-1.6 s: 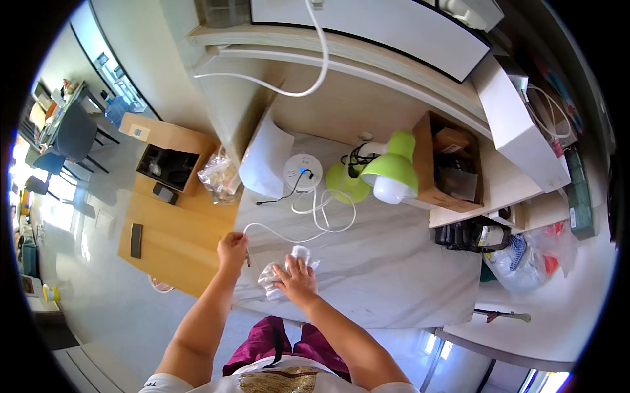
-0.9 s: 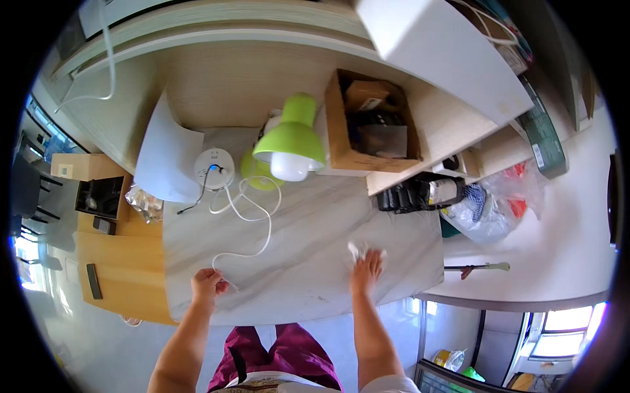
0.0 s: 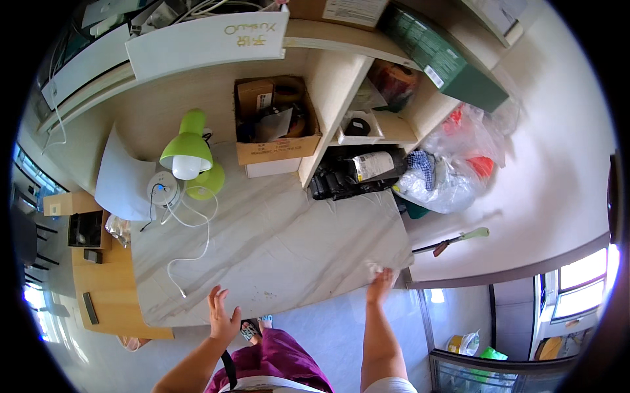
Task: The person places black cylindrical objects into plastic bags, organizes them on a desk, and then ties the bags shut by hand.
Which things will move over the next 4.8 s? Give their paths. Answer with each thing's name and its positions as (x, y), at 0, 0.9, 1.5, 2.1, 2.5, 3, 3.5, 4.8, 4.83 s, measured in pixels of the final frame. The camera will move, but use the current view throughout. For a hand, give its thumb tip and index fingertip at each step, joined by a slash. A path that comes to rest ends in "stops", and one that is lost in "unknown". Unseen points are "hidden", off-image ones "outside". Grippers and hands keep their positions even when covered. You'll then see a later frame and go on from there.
crumpled white cloth: (379, 271) (360, 263) (367, 244) (384, 238) stops
black roll with white label: (372, 165) (372, 165) (340, 208) (291, 227) stops
clear plastic bag with red print: hidden hidden hidden hidden hidden (459, 122) (531, 137) (353, 256) (353, 265)
large plastic bag stuffed with bags: (468, 145) (468, 145) (468, 145) (468, 145) (473, 117) (467, 113) (482, 121) (467, 142) (467, 142)
left hand: (237, 310)/(227, 292) (364, 212)/(365, 184) (349, 227)/(322, 212) (381, 215)/(377, 186) (457, 148)/(462, 132) (451, 151)/(451, 136) (481, 155)/(485, 131) (357, 270)/(374, 260) (364, 278)/(375, 269)
right hand: (376, 274)/(383, 266) (360, 277)/(359, 263) (367, 252)/(366, 246) (470, 148)/(487, 133) (473, 155)/(470, 152) (461, 121)/(464, 114) (549, 156)/(547, 148) (359, 270)/(367, 247) (360, 268)/(365, 247)

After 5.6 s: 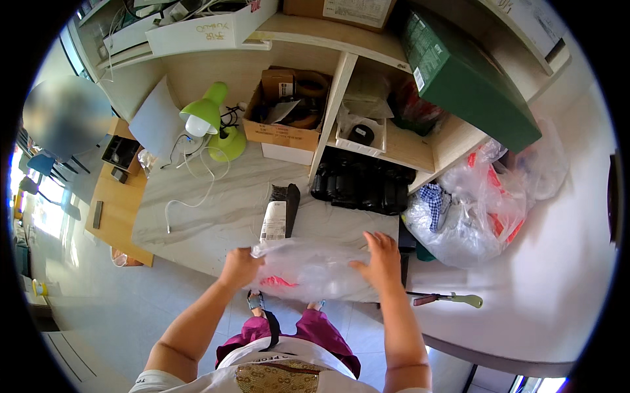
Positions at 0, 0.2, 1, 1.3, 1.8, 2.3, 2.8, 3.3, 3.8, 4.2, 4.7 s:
black roll with white label: (279, 214) (279, 214) (277, 210) (280, 196) (308, 259) (323, 249) (326, 254) (327, 246) (340, 265) (334, 227) (331, 228)
clear plastic bag with red print: (310, 270) (333, 274) (247, 283) (263, 275) (282, 263) (291, 259) (293, 251) (289, 256) (324, 242) (307, 252) (301, 245)
left hand: (262, 261)/(263, 259) (278, 269)/(283, 274) (186, 259)/(207, 262) (203, 250)/(228, 256) (237, 245)/(257, 260) (233, 276)/(236, 249) (274, 259)/(283, 259) (254, 260)/(250, 256) (300, 259)/(311, 239) (285, 277)/(296, 261) (308, 226)/(311, 220)
right hand: (360, 257)/(363, 240) (301, 296)/(299, 280) (267, 215)/(304, 202) (282, 202)/(292, 184) (302, 259)/(316, 242) (317, 241)/(313, 244) (313, 251)/(323, 240) (316, 255)/(333, 235) (332, 273)/(348, 249) (318, 244)/(343, 229) (337, 149)/(360, 144)

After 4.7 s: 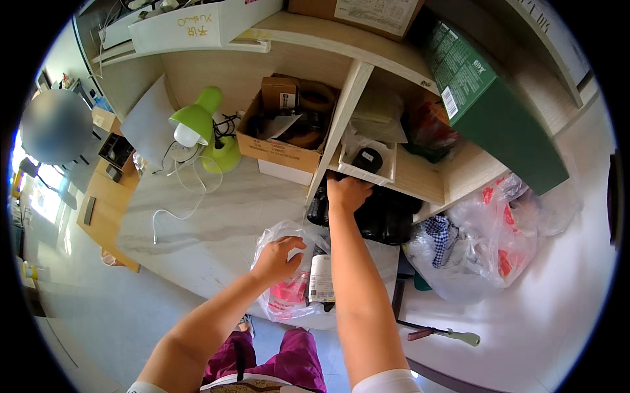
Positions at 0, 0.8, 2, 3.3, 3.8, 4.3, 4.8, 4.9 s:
clear plastic bag with red print: (290, 275) (281, 285) (298, 273) (295, 267) (300, 266) (312, 262) (295, 262) (288, 260)
dark green bag roll: hidden (319, 271) (302, 269) (310, 260) stops
black rolls with green tie: hidden (299, 283) (289, 266) (288, 281) (286, 253) (295, 254) stops
black rolls with green tie: hidden hidden hidden hidden hidden (361, 200) (356, 224) (340, 258)
left hand: (299, 256)/(302, 248) (276, 270)/(257, 242) (266, 253)/(280, 245) (277, 272)/(281, 249) (264, 255)/(269, 238) (278, 248)/(278, 227) (268, 257)/(259, 229) (266, 261)/(256, 229)
right hand: (336, 171)/(362, 166) (300, 309)/(314, 306) (283, 289)/(303, 287) (300, 287)/(297, 283) (258, 279)/(263, 261) (354, 182)/(374, 178) (363, 244)/(355, 243) (352, 287)/(344, 280)

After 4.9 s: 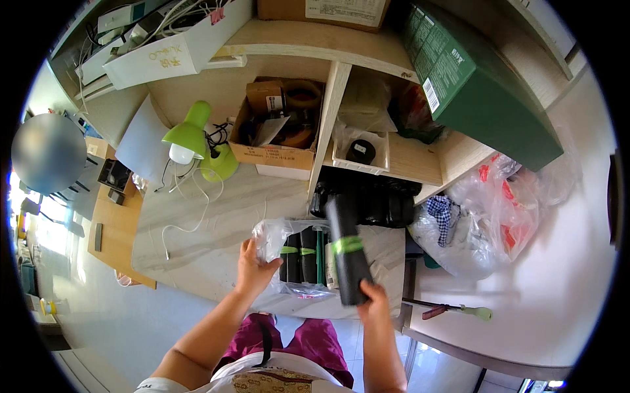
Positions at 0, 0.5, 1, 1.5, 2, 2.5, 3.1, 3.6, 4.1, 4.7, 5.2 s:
clear plastic bag with red print: (297, 257) (304, 246) stops
black rolls with green tie: (348, 250) (284, 238) (289, 230) (289, 230) (289, 230) (294, 238) (292, 240) stops
black rolls with green tie: hidden hidden hidden hidden hidden (322, 231) (314, 265) (310, 243) stops
black rolls with green tie: hidden hidden hidden hidden hidden hidden hidden hidden hidden (374, 199) (373, 235)
left hand: (276, 261)/(263, 232) (278, 256)/(262, 227) (327, 202)/(316, 196) (345, 177)/(327, 180) (341, 176)/(330, 168) (310, 277)/(307, 252) (291, 273)/(278, 236) (286, 276)/(293, 255) (356, 227)/(359, 205) (348, 211)/(345, 193) (366, 243)/(360, 232)
right hand: (361, 277)/(353, 270) (278, 264)/(293, 261) (350, 206)/(360, 202) (388, 185)/(391, 187) (387, 176)/(385, 186) (313, 262)/(320, 249) (304, 292)/(316, 279) (300, 269)/(320, 255) (390, 188)/(392, 189) (389, 175)/(385, 188) (363, 272)/(364, 277)

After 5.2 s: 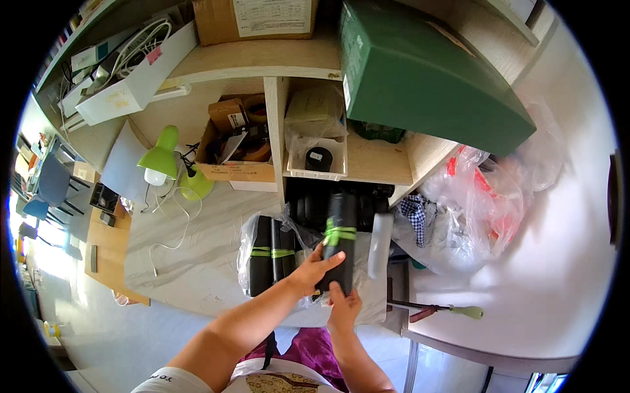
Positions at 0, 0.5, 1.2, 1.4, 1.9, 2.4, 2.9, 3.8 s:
clear plastic bag with red print: (274, 255) (274, 255) (274, 255) (274, 255) (272, 260) (259, 263) (262, 270) (255, 265)
black rolls with green tie: (340, 241) (303, 250) (259, 254) (261, 257) (254, 268) (253, 275) (256, 273) (252, 261)
pale grey bag roll: (379, 246) (379, 255) (283, 250) (290, 254) (276, 260) (284, 251) hidden hidden
left hand: (336, 249)/(332, 238) (308, 255)/(304, 251) (253, 270)/(245, 250) (242, 262)/(234, 253) (240, 263)/(244, 256) (229, 260)/(239, 251) (227, 277)/(217, 261) (226, 286)/(218, 283)
right hand: (336, 279)/(339, 283) (364, 266)/(388, 262) (274, 270)/(300, 254) (283, 271)/(308, 256) (263, 282)/(298, 249) (275, 251)/(300, 241) (260, 314)/(247, 288) (297, 289)/(310, 276)

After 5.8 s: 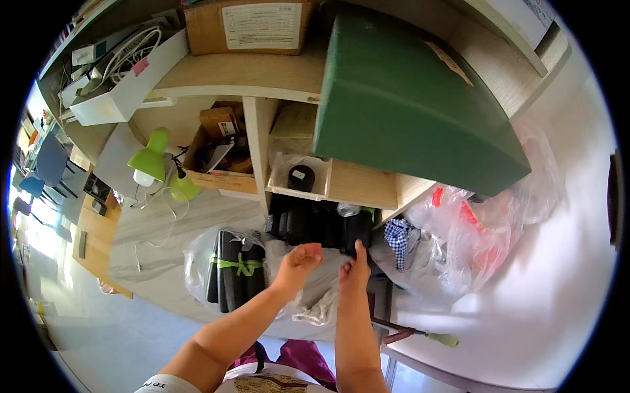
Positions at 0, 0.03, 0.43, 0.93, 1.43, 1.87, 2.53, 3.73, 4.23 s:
clear plastic bag with red print: (234, 269) (234, 269) (234, 269) (251, 276) (237, 271) (241, 271) (241, 271) (238, 280) (233, 278)
black rolls with green tie: (358, 231) (356, 243) (299, 285) (262, 288) (262, 266) stops
white bag roll: (348, 209) (348, 209) (348, 209) (348, 209) (348, 209) (348, 209) (317, 287) hidden hidden
left hand: (316, 262)/(317, 251) (313, 269)/(314, 258) (275, 319)/(267, 278) (262, 291)/(264, 285) (277, 301)/(272, 271) (308, 270)/(313, 254) (294, 293)/(297, 280) (204, 285)/(211, 274) (196, 274)/(187, 272)
right hand: (358, 247)/(355, 258) (355, 260)/(353, 270) (291, 340)/(295, 342) (294, 295)/(295, 296) (275, 305)/(271, 307) (348, 239)/(362, 239) (337, 303)/(335, 300) (211, 292)/(218, 279) (228, 289)/(227, 281)

